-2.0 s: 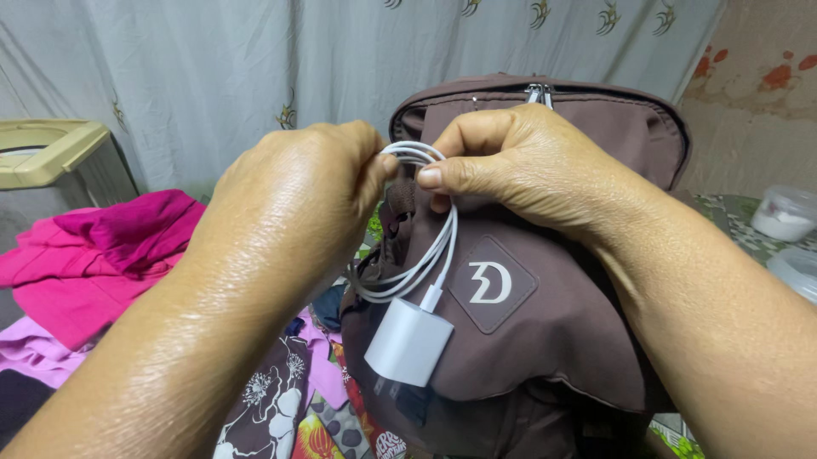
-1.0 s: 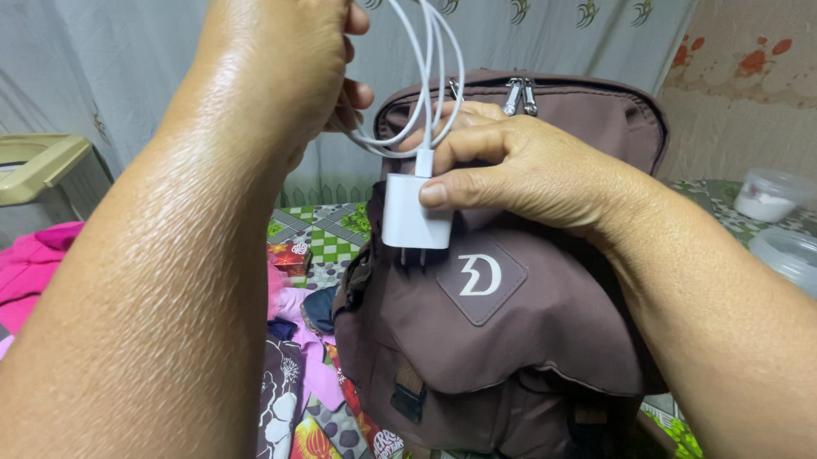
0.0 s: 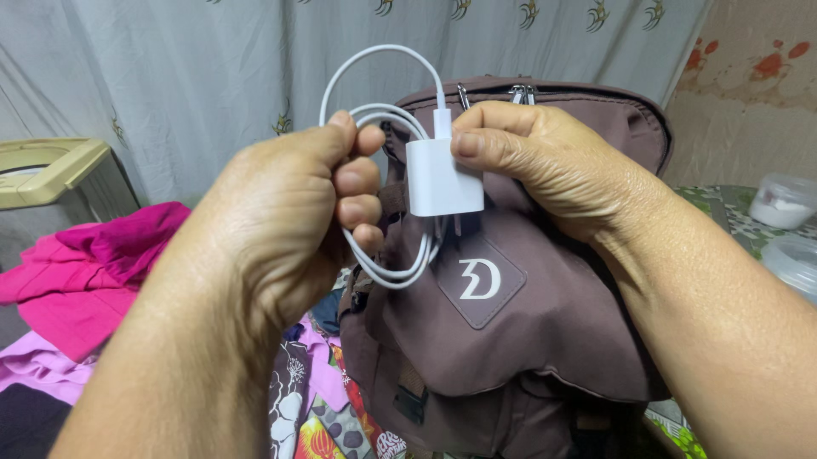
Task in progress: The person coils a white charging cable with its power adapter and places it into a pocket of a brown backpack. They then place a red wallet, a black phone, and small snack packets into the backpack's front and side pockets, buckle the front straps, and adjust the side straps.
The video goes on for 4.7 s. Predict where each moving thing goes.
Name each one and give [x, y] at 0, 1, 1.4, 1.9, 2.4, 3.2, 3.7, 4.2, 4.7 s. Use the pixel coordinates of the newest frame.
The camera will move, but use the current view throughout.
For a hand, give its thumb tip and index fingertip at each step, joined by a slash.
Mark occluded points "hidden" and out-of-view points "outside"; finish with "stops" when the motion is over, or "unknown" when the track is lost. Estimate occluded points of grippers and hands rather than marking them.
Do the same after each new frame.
white charger with coiled cable: [421, 179] [408, 189] [410, 178] [396, 181] [472, 237] [486, 355] [487, 377] [497, 400] [471, 448]
brown backpack: [511, 274] [511, 274] [511, 274] [491, 297] [503, 286] [493, 273] [493, 257] [483, 260] [494, 255]
left hand: [349, 105]/[381, 140] [402, 172]/[388, 166] [308, 125]/[347, 135] [435, 349]/[396, 295] [418, 277]/[397, 252] [411, 359]/[403, 336] [421, 345]/[408, 340] [406, 309]/[413, 310] [395, 244]/[406, 258]
right hand: [457, 147]/[446, 158] [427, 169]/[410, 131] [438, 168]/[416, 145] [422, 169]/[412, 155] [530, 245]/[503, 191] [530, 371]/[500, 326] [523, 392]/[497, 338] [534, 419]/[509, 358] outside/[480, 401]

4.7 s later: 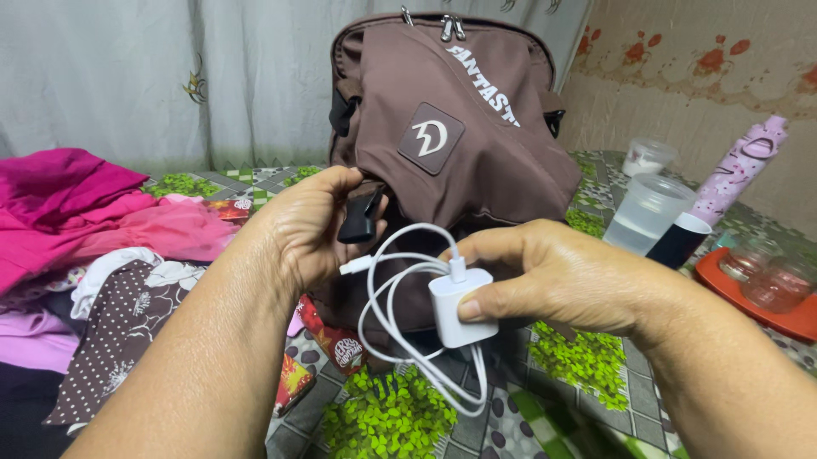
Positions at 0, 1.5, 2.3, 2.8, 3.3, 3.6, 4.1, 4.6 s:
white charger with coiled cable: [440, 310] [364, 220] [346, 210] [349, 213] [395, 140] [399, 131] [400, 130] [388, 151]
brown backpack: [444, 176] [435, 175] [429, 175] [430, 174] [424, 191] stops
left hand: [357, 175]/[367, 188] [368, 168]/[396, 186] [384, 222]/[405, 215] [389, 201]/[405, 216] [373, 234]/[392, 216] [378, 238]/[381, 223] [382, 237]/[367, 207] [382, 242]/[384, 219]
right hand: [471, 309]/[443, 281] [384, 232]/[384, 186] [374, 215]/[369, 182] [366, 217]/[362, 178] [413, 145]/[410, 114] [417, 137]/[414, 111] [406, 139]/[424, 106] [397, 163]/[410, 133]

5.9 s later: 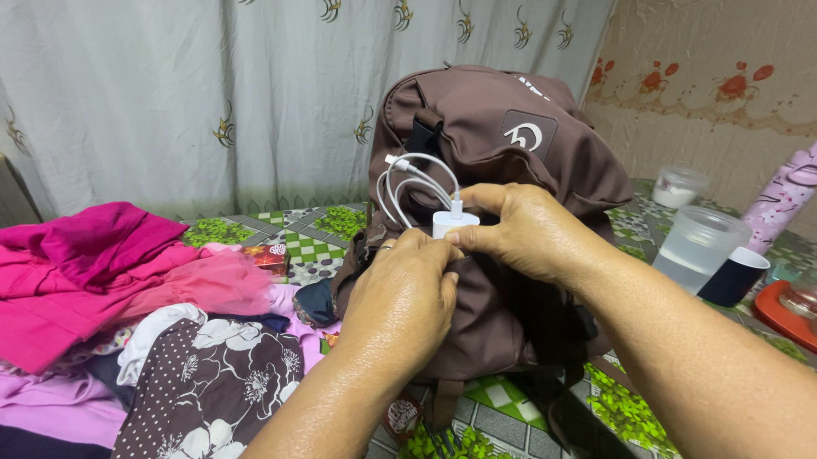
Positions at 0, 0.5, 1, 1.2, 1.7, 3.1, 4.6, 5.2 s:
white charger with coiled cable: [438, 210] [428, 214] [435, 213] [434, 213] [432, 207] [455, 222] hidden hidden
left hand: [447, 278]/[453, 258] [443, 275]/[437, 259] [445, 282]/[439, 260] [447, 285]/[437, 261] [443, 272]/[438, 252] [438, 218]/[426, 212] [487, 265]/[482, 228] [485, 271]/[461, 271]
right hand: [455, 240]/[452, 205] [456, 252]/[448, 229] [458, 244]/[452, 232] [443, 206]/[440, 213] [447, 213]/[449, 216] [495, 214]/[473, 198] [506, 249]/[499, 237] [529, 239]/[510, 229]

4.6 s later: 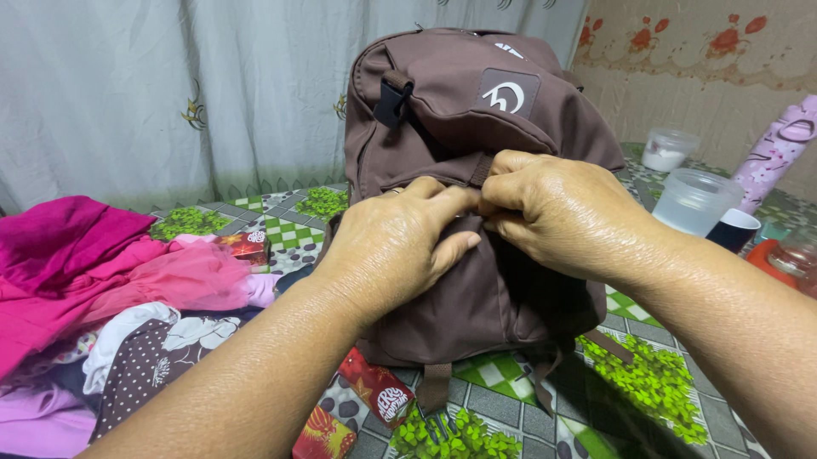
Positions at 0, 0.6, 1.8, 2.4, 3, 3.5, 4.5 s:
brown backpack: [472, 198] [481, 197] [465, 197] [458, 199] [465, 195] [461, 194] [430, 197]
left hand: [474, 243]/[468, 204] [474, 249]/[448, 250] [452, 247]/[428, 237] [449, 250]/[426, 250] [483, 252]/[457, 237] [480, 250]/[467, 239] [303, 250]/[306, 240]
right hand: [494, 225]/[487, 212] [518, 212]/[498, 202] [500, 189]/[475, 183] [508, 116]/[496, 137] [503, 120]/[493, 143] [512, 111]/[503, 127] [489, 157]/[481, 181]

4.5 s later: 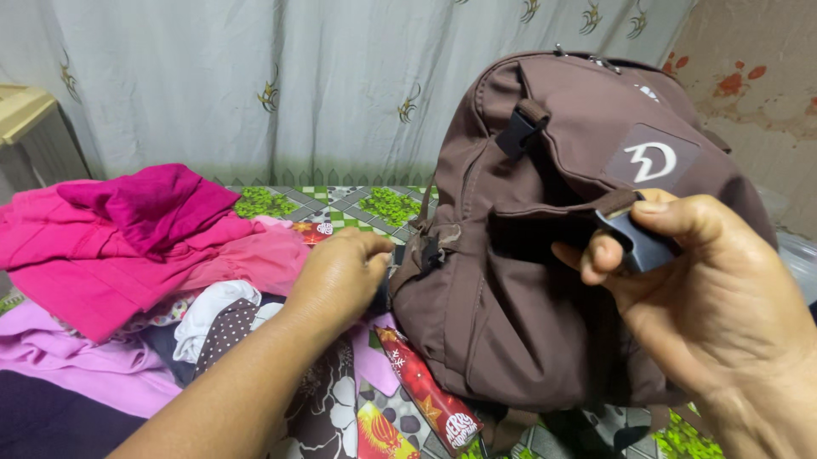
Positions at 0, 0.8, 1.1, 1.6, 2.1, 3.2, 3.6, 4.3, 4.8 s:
brown backpack: [568, 236] [544, 215] [559, 216] [558, 205] [557, 216] [599, 233] [613, 234] [629, 246] [629, 246]
red Christmas-patterned packet: [310, 232] hidden hidden [331, 238] [333, 243] [465, 264] [589, 354] [605, 344] [593, 280]
left hand: [388, 256]/[389, 245] [341, 252]/[341, 220] [329, 258]/[328, 227] [325, 271]/[322, 228] [334, 258]/[326, 228] [451, 238]/[437, 236] [617, 353]/[539, 273] [637, 332]/[528, 282] [596, 224]/[490, 241]
right hand: [652, 207]/[640, 232] [637, 237]/[598, 239] [642, 241]/[598, 248] [638, 233]/[585, 246] [647, 246]/[590, 263] [612, 230]/[578, 247] [629, 206]/[610, 228] [692, 154]/[588, 137] [600, 306]/[552, 210]

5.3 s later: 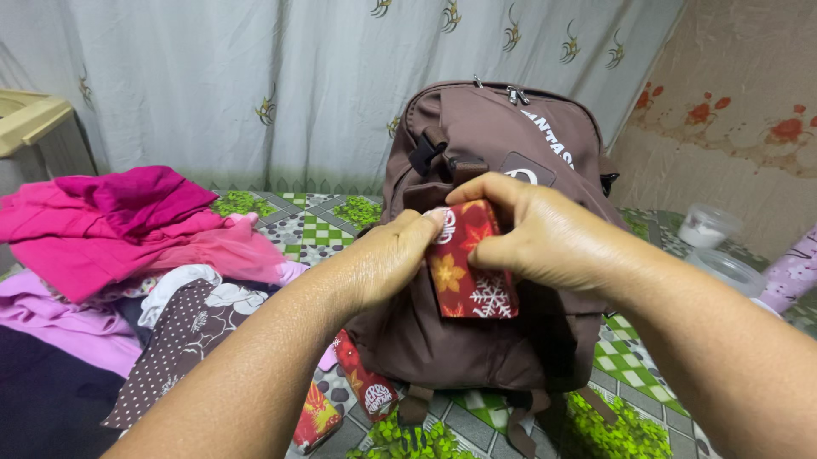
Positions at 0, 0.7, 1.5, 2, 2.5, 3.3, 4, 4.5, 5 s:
red Christmas-patterned packet: [471, 261] [480, 194] [454, 215] [440, 220] [443, 238] [430, 255] hidden hidden hidden
left hand: [441, 217]/[421, 229] [445, 285]/[446, 274] [431, 285]/[428, 260] [426, 268]/[420, 249] [414, 263]/[407, 247] [420, 262]/[413, 253] [427, 261]/[423, 231] [432, 238]/[416, 237] [434, 251]/[408, 256]
right hand: [470, 258]/[449, 209] [497, 195]/[521, 147] [461, 214]/[467, 179] [449, 208]/[442, 190] [463, 236]/[454, 225] [452, 281]/[431, 257] [501, 232]/[522, 190] [478, 266]/[465, 241] [492, 262]/[474, 245]

